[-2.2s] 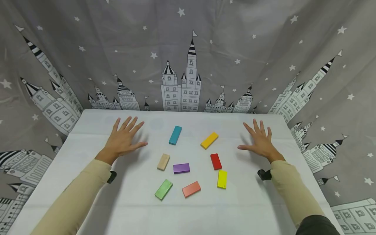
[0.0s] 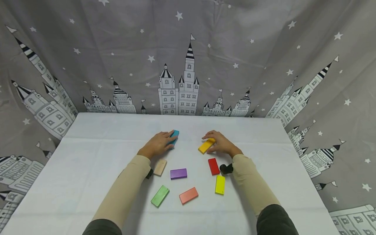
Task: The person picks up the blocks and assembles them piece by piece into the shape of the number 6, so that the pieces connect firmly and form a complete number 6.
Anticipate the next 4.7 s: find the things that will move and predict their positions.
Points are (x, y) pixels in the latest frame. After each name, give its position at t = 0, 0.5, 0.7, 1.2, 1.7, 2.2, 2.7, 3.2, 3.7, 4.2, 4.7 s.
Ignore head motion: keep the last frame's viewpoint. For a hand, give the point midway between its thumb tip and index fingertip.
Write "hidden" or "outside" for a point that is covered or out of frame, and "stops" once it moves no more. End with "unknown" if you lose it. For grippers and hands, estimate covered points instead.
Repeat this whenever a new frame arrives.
golden orange block: (206, 146) (206, 145) (207, 146) (205, 145) (199, 138) (192, 133) (188, 129) (184, 126) stops
right hand: (197, 145) (198, 146) (199, 146) (198, 144) (192, 138) (186, 134) (181, 130) (178, 128) (177, 128) (177, 127) (181, 131)

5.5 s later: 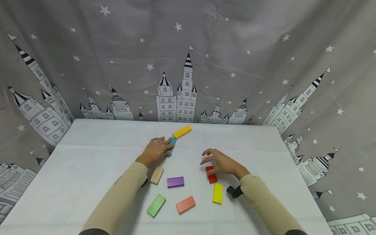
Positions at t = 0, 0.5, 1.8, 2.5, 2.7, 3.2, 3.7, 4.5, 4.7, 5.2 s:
red block: (211, 174) (211, 174) (208, 172) (200, 167) (197, 165) (188, 163) (181, 163) (175, 162) stops
right hand: (196, 169) (200, 180) (197, 175) (190, 169) (188, 168) (179, 166) (172, 166) (165, 165) stops

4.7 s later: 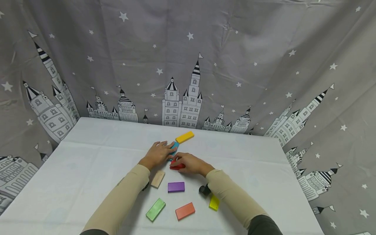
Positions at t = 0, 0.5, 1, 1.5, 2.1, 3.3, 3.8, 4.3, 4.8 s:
purple block: (176, 187) (176, 187) (176, 187) (176, 187) (176, 187) (176, 187) (181, 184) (190, 177) (194, 171)
right hand: (167, 168) (166, 168) (165, 168) (166, 168) (169, 177) (166, 193) (172, 189) (180, 183) (183, 176)

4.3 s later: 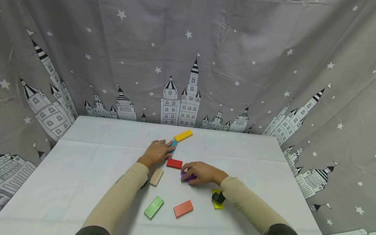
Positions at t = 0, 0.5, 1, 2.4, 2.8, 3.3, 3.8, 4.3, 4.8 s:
purple block: (189, 176) (192, 169) (190, 166) stops
bright yellow block: (218, 201) (218, 201) (218, 201) (218, 201) (218, 201) (221, 197) (221, 197) (216, 191) (208, 183)
right hand: (178, 181) (181, 174) (179, 170) (187, 170) (201, 186) (209, 201) (209, 203) (204, 196) (198, 188)

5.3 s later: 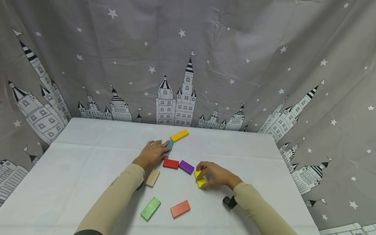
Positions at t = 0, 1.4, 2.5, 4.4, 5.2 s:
salmon pink block: (180, 209) (180, 209) (180, 209) (189, 194) (191, 191)
right hand: (191, 184) (189, 183) (174, 209) (178, 200) (180, 197)

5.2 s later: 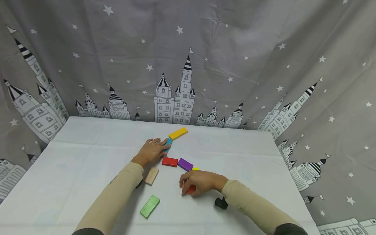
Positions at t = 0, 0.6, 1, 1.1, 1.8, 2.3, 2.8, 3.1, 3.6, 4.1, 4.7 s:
light green block: (150, 206) (150, 206) (150, 206) (150, 206) (150, 206) (150, 206) (148, 207) (147, 207) (146, 210) (153, 201) (163, 193)
right hand: (179, 195) (180, 195) (180, 195) (180, 195) (178, 196) (159, 204) (146, 215) (144, 216) (144, 215) (149, 207) (154, 200)

